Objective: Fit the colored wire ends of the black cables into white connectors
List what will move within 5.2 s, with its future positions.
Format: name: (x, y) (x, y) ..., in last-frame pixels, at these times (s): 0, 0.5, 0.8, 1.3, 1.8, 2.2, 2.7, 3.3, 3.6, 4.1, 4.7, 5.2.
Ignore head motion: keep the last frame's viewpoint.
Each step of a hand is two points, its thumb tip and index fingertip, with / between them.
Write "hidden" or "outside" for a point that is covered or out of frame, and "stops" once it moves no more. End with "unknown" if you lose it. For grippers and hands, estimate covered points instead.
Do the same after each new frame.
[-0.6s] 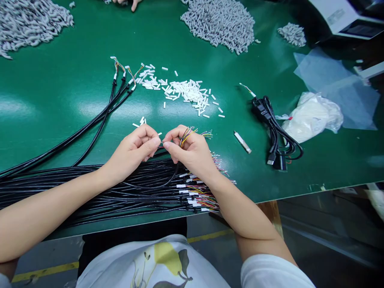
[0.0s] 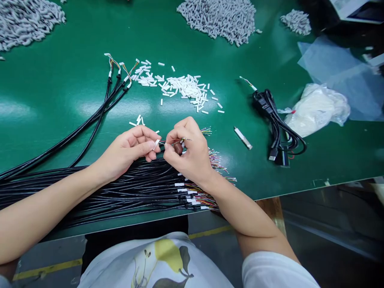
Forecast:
left hand: (162, 144)/(159, 141) (162, 146)/(158, 141) (164, 149)/(159, 144) (157, 141)/(158, 136) (151, 133)/(151, 137) (151, 131)/(149, 136) (150, 128)/(149, 136) (155, 133)/(147, 140) (162, 138)/(149, 147) (161, 145)/(158, 139) (162, 147)/(159, 142) (162, 149)/(159, 143)
right hand: (168, 144)/(168, 146) (168, 144)/(168, 147) (166, 144)/(167, 147) (162, 142)/(165, 137) (172, 124)/(173, 132) (173, 121)/(174, 129) (173, 121)/(174, 129) (159, 143)/(156, 140) (156, 146)/(161, 146) (168, 145)/(167, 147) stops

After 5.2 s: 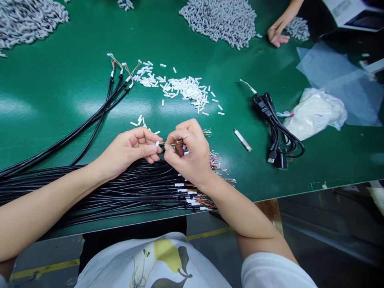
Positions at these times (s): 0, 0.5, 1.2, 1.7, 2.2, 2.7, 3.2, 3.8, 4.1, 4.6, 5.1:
black cable with colored wire ends: (176, 144) (176, 145) (174, 137) (172, 138) (175, 144) (174, 146) (174, 149) (169, 146) (171, 144) (174, 144) (171, 149)
left hand: (163, 149)/(160, 143) (165, 151)/(160, 145) (158, 142)/(158, 137) (157, 136)/(154, 138) (157, 135)/(153, 138) (153, 124)/(151, 141) (160, 135)/(154, 136) (159, 132)/(151, 143) (160, 135)/(152, 142) (160, 139)/(152, 141) (160, 146)/(155, 139)
right hand: (169, 143)/(168, 145) (168, 144)/(166, 148) (164, 138)/(170, 140) (161, 140)/(168, 140) (171, 126)/(171, 135) (169, 127)/(173, 136) (162, 134)/(166, 139) (160, 137)/(165, 138) (155, 142)/(159, 143) (158, 142)/(159, 149) (164, 146)/(163, 152)

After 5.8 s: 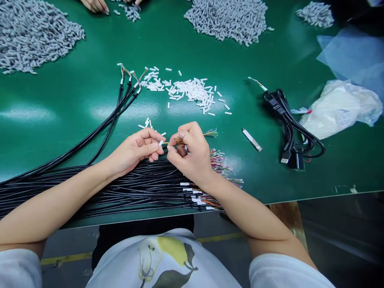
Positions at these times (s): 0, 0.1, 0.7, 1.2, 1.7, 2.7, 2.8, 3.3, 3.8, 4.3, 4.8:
small white connector: (161, 144) (161, 144) (161, 146) (157, 140) (158, 142) (161, 144) (161, 144) (161, 146) (161, 146) (162, 147) (154, 137)
left hand: (164, 145)/(162, 141) (164, 145)/(162, 142) (165, 151)/(162, 145) (162, 143)/(162, 138) (162, 141)/(161, 144) (164, 145)/(162, 142) (165, 144)/(163, 142) (166, 146)/(164, 144) (168, 148)/(165, 146) (168, 151)/(163, 147) (157, 139)/(156, 135)
right hand: (172, 144)/(171, 147) (172, 144)/(170, 148) (170, 145)/(168, 148) (168, 142)/(170, 143) (165, 145)/(167, 147) (171, 145)/(170, 148) (171, 145)/(170, 148) (171, 144)/(170, 148) (169, 145)/(169, 150) (167, 146)/(168, 150) (172, 138)/(176, 133)

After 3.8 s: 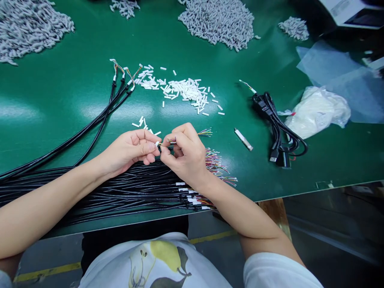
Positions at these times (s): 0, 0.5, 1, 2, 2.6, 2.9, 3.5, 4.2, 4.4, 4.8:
black cable with colored wire ends: (172, 145) (172, 145) (171, 137) (172, 139) (176, 144) (177, 148) (177, 149) (174, 138) (174, 135) (177, 142)
small white connector: (157, 144) (157, 145) (149, 135) (146, 132) (151, 136) (153, 138) (157, 142) (147, 133) (146, 132) (151, 138)
left hand: (164, 146)/(161, 144) (164, 149)/(159, 145) (152, 136)/(151, 133) (150, 133)/(149, 131) (155, 139)/(153, 144) (161, 144)/(156, 147) (163, 148)/(160, 140) (154, 137)/(150, 131) (153, 136)/(147, 130) (158, 144)/(152, 137)
right hand: (165, 144)/(165, 148) (163, 145)/(164, 149) (168, 136)/(172, 131) (170, 132)/(171, 133) (165, 143)/(164, 145) (163, 145)/(162, 147) (164, 145)/(165, 150) (169, 140)/(169, 135) (178, 134)/(180, 127) (168, 128)/(174, 130)

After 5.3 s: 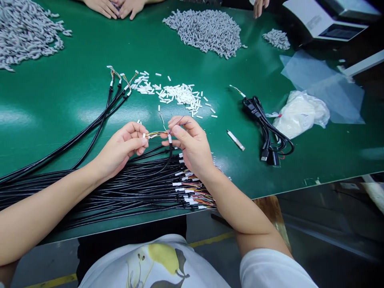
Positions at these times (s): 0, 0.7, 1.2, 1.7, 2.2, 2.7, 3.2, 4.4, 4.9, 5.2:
black cable with colored wire ends: (170, 139) (172, 145) (171, 148) (171, 147) (171, 147) (175, 148) (170, 140) (170, 149) stops
small white connector: (144, 136) (149, 140) (153, 143) (153, 144) (153, 145) (152, 142) (145, 136) hidden (154, 143) (154, 145)
left hand: (150, 139)/(146, 135) (153, 147)/(152, 148) (157, 146)/(153, 137) (159, 148)/(154, 143) (158, 148)/(152, 143) (157, 146)/(153, 139) (151, 139)/(150, 136) (160, 150)/(152, 147) (159, 148)/(155, 141) (158, 148)/(156, 144)
right hand: (169, 127)/(172, 128) (160, 145)/(161, 149) (161, 146)/(161, 150) (161, 145)/(161, 150) (159, 146)/(160, 150) (157, 147)/(158, 146) (160, 140)/(159, 139) (160, 148)/(159, 150) stops

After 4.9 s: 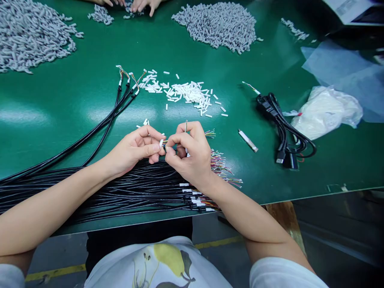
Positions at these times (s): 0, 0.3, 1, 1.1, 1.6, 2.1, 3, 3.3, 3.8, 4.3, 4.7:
black cable with colored wire ends: (178, 149) (179, 149) (175, 151) (176, 151) (179, 139) (181, 145) (174, 147) (180, 149) stops
small white connector: (161, 142) (162, 144) (161, 146) (162, 147) (153, 135) (155, 140) hidden hidden (160, 141) (161, 142) (161, 144)
left hand: (167, 147)/(162, 140) (166, 148)/(164, 143) (168, 149)/(163, 149) (168, 150)/(162, 149) (159, 138)/(153, 134) (163, 146)/(156, 139) (165, 141)/(159, 142) (166, 143)/(160, 146) (166, 144)/(162, 139) (165, 145)/(162, 140) (167, 150)/(161, 143)
right hand: (170, 146)/(169, 149) (168, 146)/(168, 150) (167, 145)/(167, 151) (166, 146)/(167, 151) (182, 136)/(183, 124) (174, 130)/(176, 134) (166, 142)/(169, 149) (166, 144)/(168, 148) (173, 146)/(170, 148) (171, 145)/(170, 149) (166, 146)/(167, 150)

